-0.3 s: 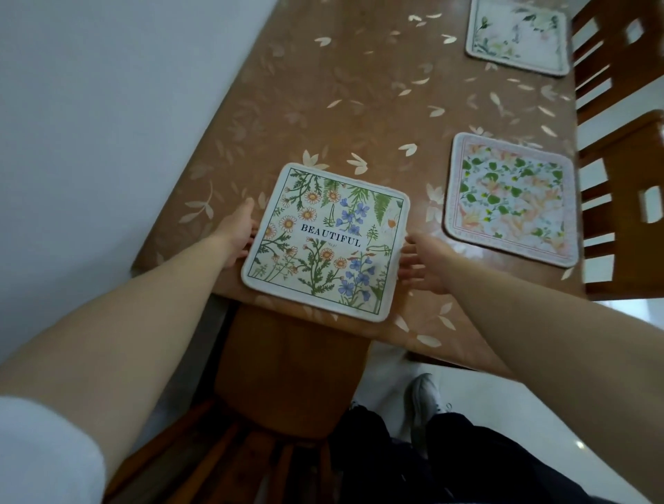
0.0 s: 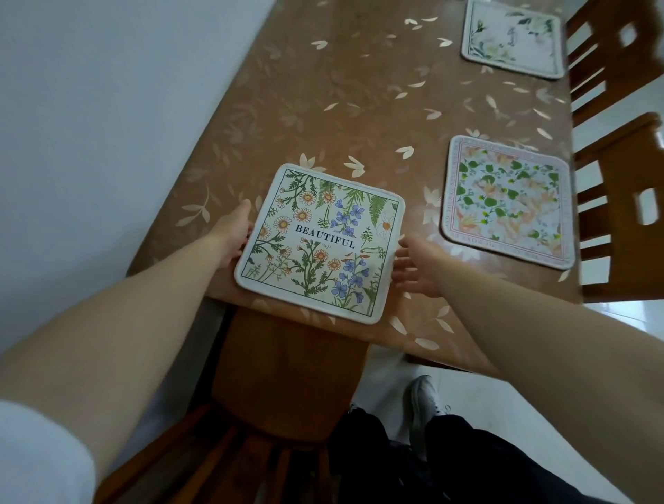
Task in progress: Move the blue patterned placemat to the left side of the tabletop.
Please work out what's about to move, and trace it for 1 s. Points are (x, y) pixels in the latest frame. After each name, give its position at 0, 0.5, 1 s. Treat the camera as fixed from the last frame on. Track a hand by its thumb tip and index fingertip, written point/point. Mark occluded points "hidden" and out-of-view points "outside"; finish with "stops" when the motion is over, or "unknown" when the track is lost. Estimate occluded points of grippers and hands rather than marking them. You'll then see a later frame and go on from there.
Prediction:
left hand: (249, 200)/(264, 231) (250, 198)/(261, 229) (292, 255)/(273, 219)
right hand: (398, 244)/(391, 257) (403, 239)/(395, 253) (368, 258)/(380, 225)

